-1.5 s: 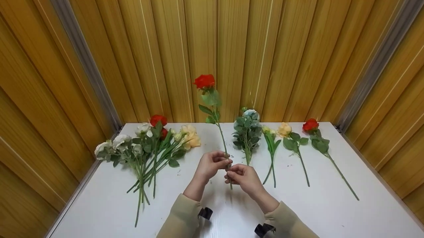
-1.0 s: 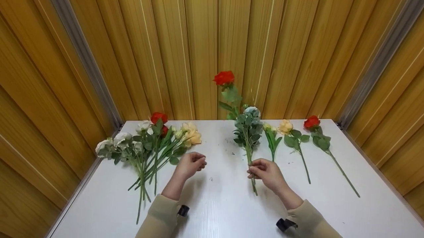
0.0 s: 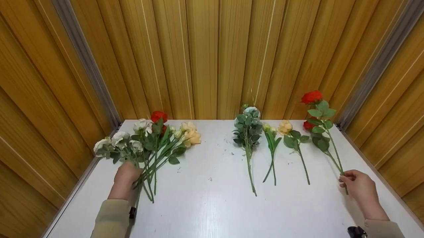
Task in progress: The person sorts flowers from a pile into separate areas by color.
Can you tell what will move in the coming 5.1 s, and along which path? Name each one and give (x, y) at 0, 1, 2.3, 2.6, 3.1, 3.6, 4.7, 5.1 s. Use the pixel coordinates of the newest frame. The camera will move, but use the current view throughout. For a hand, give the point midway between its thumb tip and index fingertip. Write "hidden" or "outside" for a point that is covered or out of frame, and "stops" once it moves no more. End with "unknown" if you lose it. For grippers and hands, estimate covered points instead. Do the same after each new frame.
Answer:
red rose with broad leaves: (325, 130) (331, 146) stops
white two-bloom flower sprig: (128, 155) (126, 157) (144, 148) (154, 144) (176, 139) (195, 139) (221, 137) (224, 146)
left hand: (142, 176) (148, 169) (159, 161) (170, 156) (191, 152) (209, 153) (197, 154) (169, 156)
right hand: (346, 178) (350, 185) (333, 167) (299, 162) (240, 165) (209, 175) (223, 172) (226, 174)

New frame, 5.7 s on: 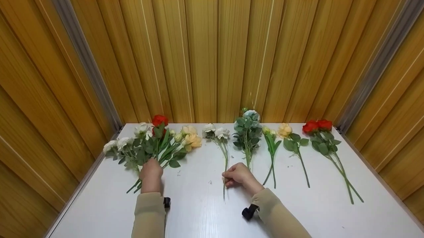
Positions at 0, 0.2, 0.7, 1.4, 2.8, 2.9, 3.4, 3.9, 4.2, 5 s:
red rose with short stem: (158, 141) (158, 141) (161, 143) (162, 137) (201, 126) (202, 128) (202, 129) (220, 126) (242, 123) (301, 124)
left hand: (158, 169) (159, 170) (167, 170) (170, 165) (214, 158) (216, 159) (217, 159) (190, 155) (170, 160) (162, 169)
right hand: (227, 179) (227, 180) (228, 180) (230, 178) (212, 172) (213, 173) (216, 174) (233, 169) (252, 166) (308, 161)

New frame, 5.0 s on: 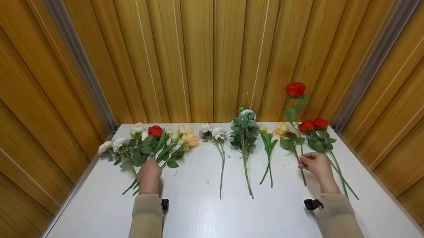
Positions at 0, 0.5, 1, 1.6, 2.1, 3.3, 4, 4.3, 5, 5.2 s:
red rose with short stem: (297, 123) (321, 132) (326, 143) (328, 146) (330, 147) (335, 150) stops
red rose with slender stem: (154, 153) (157, 153) (157, 153) (157, 154) (158, 154) (158, 147) (178, 131) (197, 130) (224, 143) (223, 143)
left hand: (159, 170) (159, 172) (163, 172) (163, 173) (164, 173) (162, 164) (184, 151) (204, 153) (233, 169) (234, 169)
right hand: (304, 159) (332, 167) (344, 179) (346, 185) (346, 185) (338, 171) (286, 161) (259, 167) (233, 188) (234, 189)

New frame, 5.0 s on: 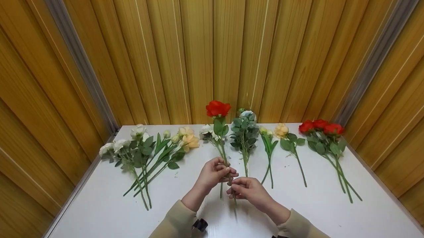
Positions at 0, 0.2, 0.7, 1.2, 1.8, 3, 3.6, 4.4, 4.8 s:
red rose with slender stem: (223, 143) (223, 144) (234, 136) (260, 129) (296, 128) hidden (330, 148) stops
large peach rose: (175, 158) (175, 158) (175, 158) (175, 158) (175, 158) (174, 156) (172, 154) (174, 146) (178, 139)
left hand: (234, 169) (234, 170) (211, 163) (168, 166) (163, 170) (163, 173) (160, 171) (169, 165) (178, 158)
right hand: (233, 189) (234, 190) (245, 179) (272, 165) (306, 161) unknown

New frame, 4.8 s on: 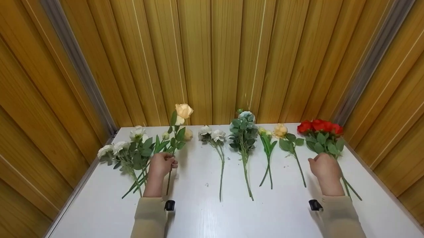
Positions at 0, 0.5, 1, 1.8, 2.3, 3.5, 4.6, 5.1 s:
large peach rose: (176, 141) (190, 137) (207, 143) (222, 149) (235, 142) (292, 139) (294, 149) (295, 149)
left hand: (177, 159) (195, 157) (215, 162) (234, 171) (217, 163) (149, 167) (151, 176) (154, 176)
right hand: (316, 164) (282, 166) (248, 179) (234, 192) (243, 183) (299, 166) (304, 174) (304, 175)

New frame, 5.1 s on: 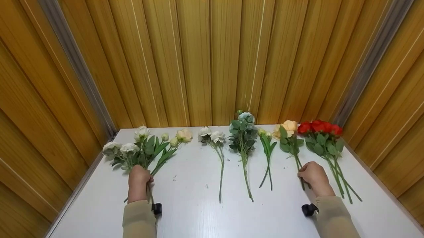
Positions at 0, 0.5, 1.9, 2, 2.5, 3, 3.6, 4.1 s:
single white rose: (144, 156) (145, 154) (166, 136) (169, 134) (195, 133) (217, 141) (217, 148) (218, 149)
left hand: (153, 177) (150, 174) (174, 157) (179, 156) (205, 159) (227, 167) (225, 169) (180, 161)
right hand: (304, 176) (304, 174) (282, 169) (277, 169) (253, 177) (231, 193) (231, 195) (228, 188)

